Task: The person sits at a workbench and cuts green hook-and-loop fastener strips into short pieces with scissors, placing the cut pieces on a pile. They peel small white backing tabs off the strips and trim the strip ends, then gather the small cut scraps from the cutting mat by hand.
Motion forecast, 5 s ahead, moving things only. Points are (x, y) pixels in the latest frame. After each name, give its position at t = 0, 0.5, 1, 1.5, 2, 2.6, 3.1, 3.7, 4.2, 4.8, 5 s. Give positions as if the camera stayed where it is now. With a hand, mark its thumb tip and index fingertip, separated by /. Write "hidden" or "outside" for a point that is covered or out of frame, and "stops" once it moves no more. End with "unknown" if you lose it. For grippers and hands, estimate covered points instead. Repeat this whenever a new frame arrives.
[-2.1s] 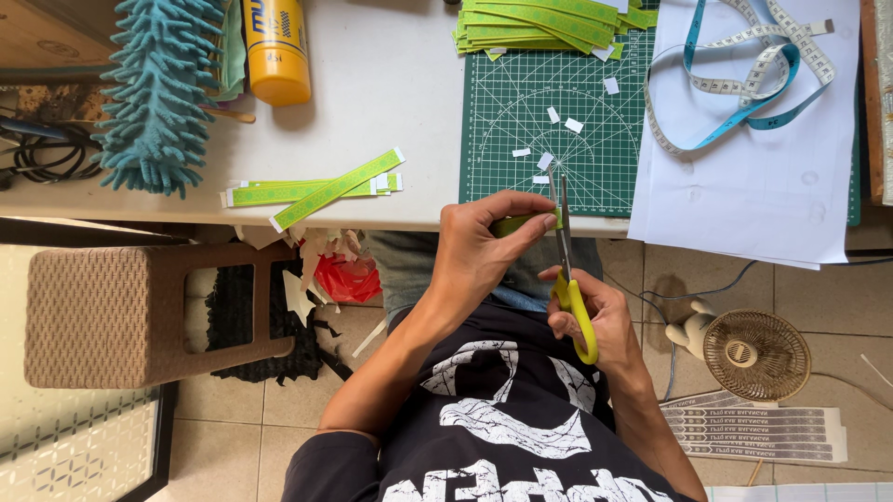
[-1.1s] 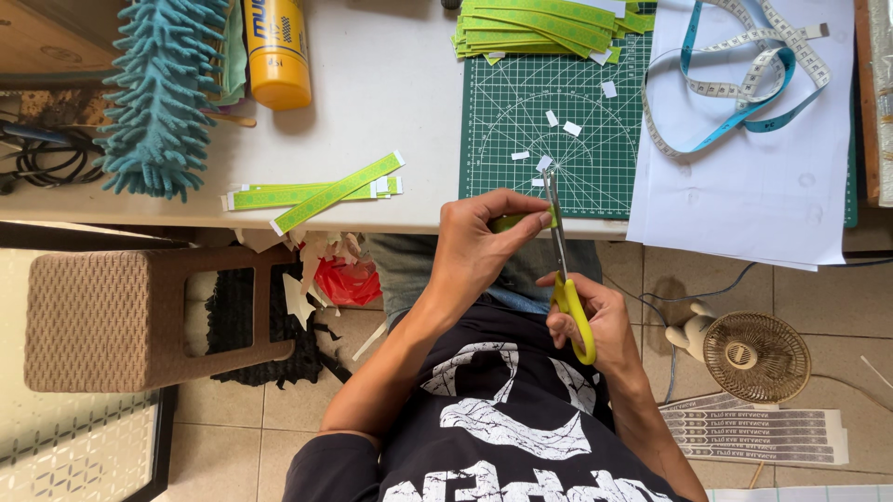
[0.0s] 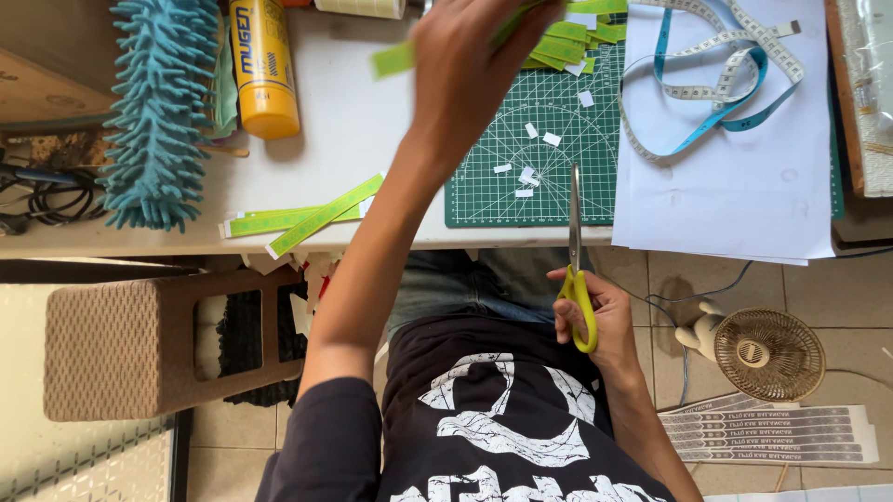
yellow-handled scissors: (575, 268) (580, 272) (546, 271) (556, 271) (562, 282) (556, 282) (556, 281) (558, 281) (559, 280) (562, 265) (602, 255)
green fastener strip: (326, 215) (326, 215) (318, 216) (342, 171) (461, 229) (470, 244) (474, 244) (473, 245) (473, 241) (476, 228) (540, 281)
left hand: (546, 25)/(540, 6) (461, 38)/(458, 26) (372, 185)/(355, 177) (408, 152)/(395, 135) (520, 208)/(527, 195) (529, 224)/(530, 208) (531, 225)/(531, 211) (531, 225)/(534, 211) (530, 223)/(532, 209) (525, 214)/(528, 199) (549, 273)/(560, 239)
right hand: (555, 300)/(552, 278) (560, 306)/(557, 281) (533, 308)/(527, 281) (541, 309)/(536, 279) (551, 335)/(534, 279) (544, 333)/(530, 279) (541, 329)/(531, 279) (539, 326)/(533, 285) (538, 323)/(535, 286) (542, 303)/(541, 275) (563, 297)/(562, 263)

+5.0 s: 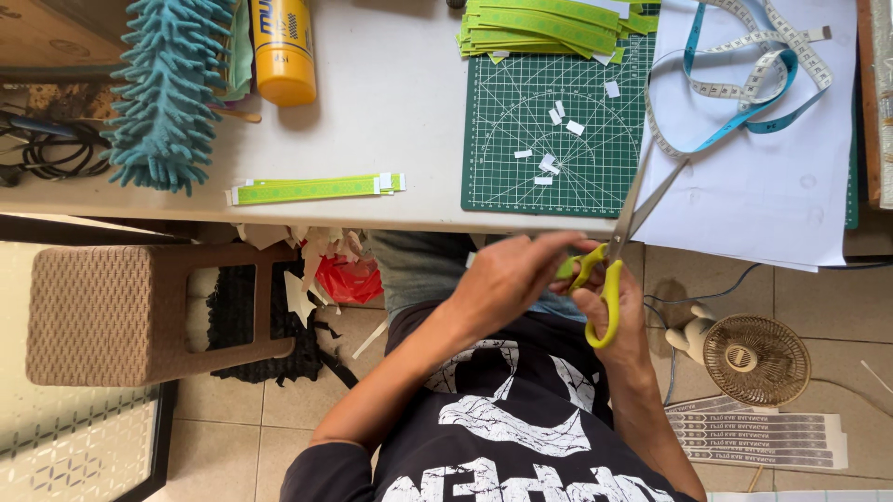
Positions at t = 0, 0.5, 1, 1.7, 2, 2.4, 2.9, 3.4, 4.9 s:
yellow-handled scissors: (615, 251) (705, 250) (583, 267) (566, 270) (566, 270) (567, 271) (565, 271) (565, 267) (624, 246)
green fastener strip: (564, 271) (563, 257) (490, 194) (517, 218) (516, 220) (516, 221) (515, 220) (516, 215) (571, 274)
left hand: (564, 265)/(579, 231) (512, 252)/(506, 244) (521, 186)/(531, 176) (552, 219)/(552, 198) (553, 221)/(554, 199) (554, 221)/(555, 201) (551, 220)/(553, 202) (551, 215)/(551, 196) (572, 276)/(585, 250)
right hand: (574, 290)/(574, 256) (633, 279)/(654, 240) (559, 313)/(550, 267) (548, 317)/(540, 269) (548, 314)/(541, 268) (545, 312)/(542, 274) (543, 313)/(542, 278) (541, 308)/(543, 278) (572, 282)/(586, 242)

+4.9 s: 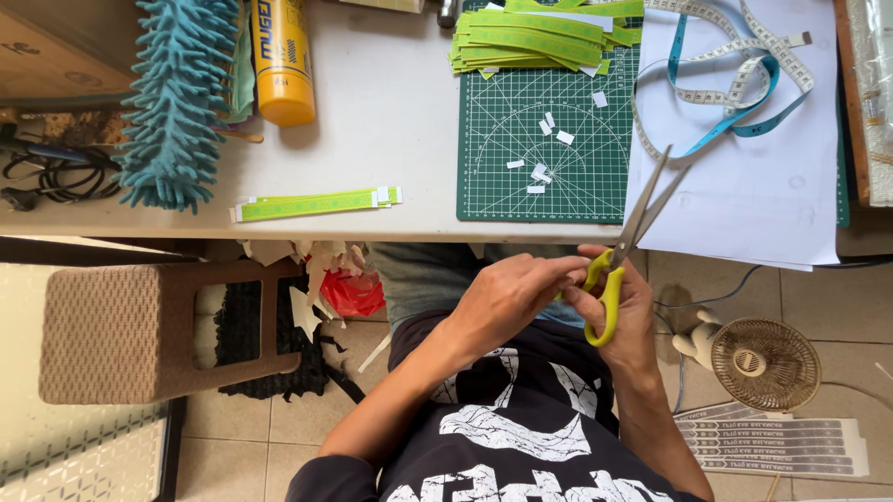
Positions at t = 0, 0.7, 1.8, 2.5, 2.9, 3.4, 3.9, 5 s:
yellow-handled scissors: (618, 254) (681, 221) (724, 153) (710, 147) stops
green fastener strip: (565, 283) (551, 23) (535, 44) (535, 44) (535, 44) (535, 44) hidden hidden
bunch of small white scraps: (541, 159) (541, 159) (558, 133) (552, 166) (545, 182) (527, 257) (526, 278) hidden
left hand: (567, 284)/(578, 259) (565, 10)/(560, 1) (571, 160)/(558, 123) (542, 174)/(566, 190) (551, 236)/(589, 246) (534, 218)/(561, 222) (538, 240)/(552, 248) (341, 261)/(346, 252)
right hand: (569, 291)/(581, 251) (642, 256)/(651, 223) (710, 199)/(754, 166) (632, 146)/(638, 116) (545, 157)/(547, 121) (563, 266)/(541, 232) (569, 234)/(569, 207) (570, 226)/(571, 217)

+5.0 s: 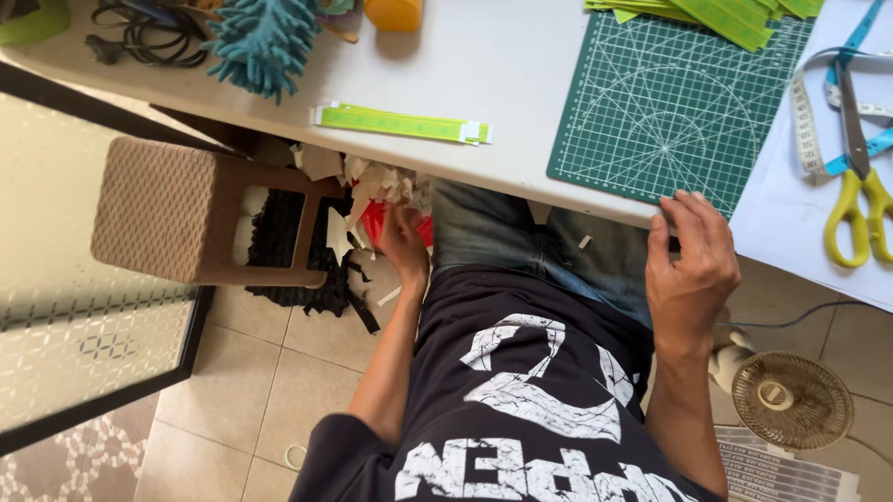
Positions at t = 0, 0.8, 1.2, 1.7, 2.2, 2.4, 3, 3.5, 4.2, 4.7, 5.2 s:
yellow-handled scissors: (860, 163) (860, 163) (855, 174) (844, 181) (828, 252) (714, 243) (682, 244) stops
green fastener strip: (396, 124) (400, 128) (416, 123) (648, 117) (627, 103) (618, 102) (651, 140) (649, 156) (648, 158) stops
left hand: (402, 196)/(407, 188) (439, 134)/(441, 120) (463, 112)/(469, 97) (691, 137)/(700, 123) (668, 124)/(685, 102) (659, 106)/(674, 103) (685, 152)/(696, 140) (692, 164)/(700, 150) stops
right hand: (660, 217)/(665, 207) (651, 232)/(665, 210) (842, 236)/(889, 208) (853, 236)/(867, 205) (756, 318)/(765, 255) (661, 297)/(669, 248) (656, 295)/(649, 242) (650, 293)/(648, 241) (649, 287)/(650, 240) (644, 284)/(648, 247) (638, 281)/(648, 251)

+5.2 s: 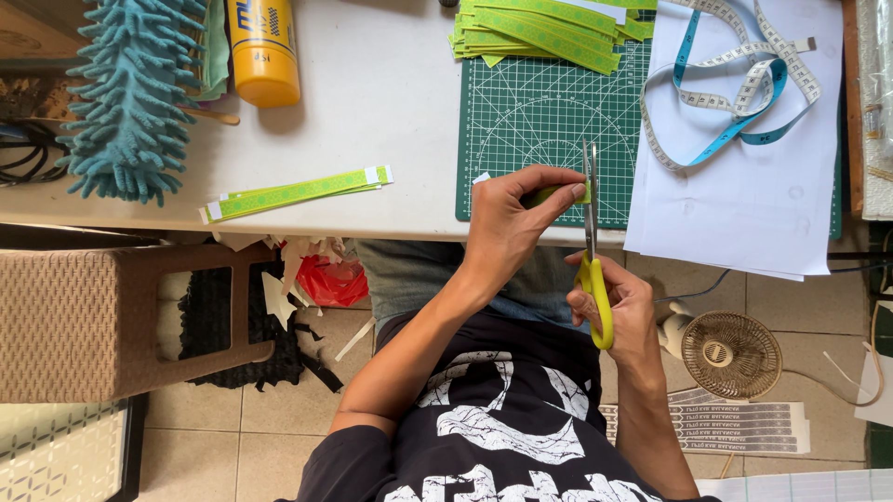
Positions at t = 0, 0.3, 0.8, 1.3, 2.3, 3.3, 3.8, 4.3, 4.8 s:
yellow-handled scissors: (592, 252) (590, 252) (599, 247) (654, 235) (577, 263) stops
green fastener strip: (534, 195) (533, 195) (531, 199) (524, 253) (517, 197) (525, 214) stops
left hand: (578, 190)/(582, 174) (576, 187)/(579, 174) (577, 198)/(581, 182) (593, 275)/(603, 248) (552, 192)/(554, 171) (562, 206)/(565, 187) stops
right hand: (566, 295)/(569, 262) (564, 293)/(568, 263) (574, 286)/(575, 259) (608, 269)/(626, 230) (562, 317)/(550, 267) (555, 308)/(550, 263) (556, 308)/(549, 264) (556, 315)/(547, 263) (556, 306)/(549, 265)

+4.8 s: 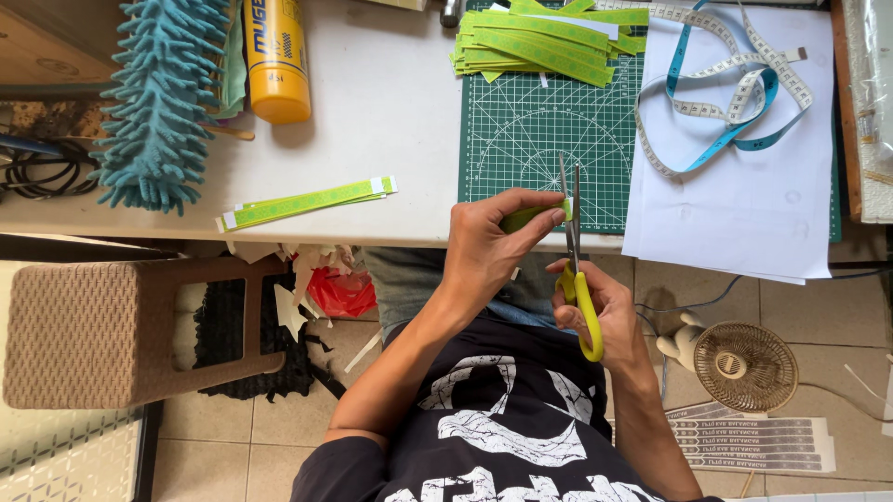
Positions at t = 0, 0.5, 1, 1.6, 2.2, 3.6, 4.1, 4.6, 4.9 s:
yellow-handled scissors: (575, 266) (575, 267) (575, 265) (602, 256) (597, 262) (576, 264) (577, 275) stops
green fastener strip: (520, 219) (517, 217) (518, 214) (477, 170) (557, 44) stops
green fastener strip: (307, 202) (307, 202) (307, 202) (307, 202) (307, 202) (356, 147) (521, 206) (527, 223) (529, 225)
left hand: (556, 214)/(559, 195) (554, 211)/(557, 193) (555, 208)/(558, 190) (510, 154)/(517, 136) (478, 40)/(481, 18) (392, 127)/(396, 108) (549, 202)/(552, 182) (562, 219)/(564, 207) (562, 222)/(565, 209)
right hand: (555, 311)/(550, 272) (552, 312)/(550, 276) (552, 310)/(552, 277) (576, 290)/(574, 269) (576, 294)/(574, 272) (557, 300)/(555, 273) (569, 329)/(548, 275) (564, 329)/(546, 274) (561, 328)/(545, 274)

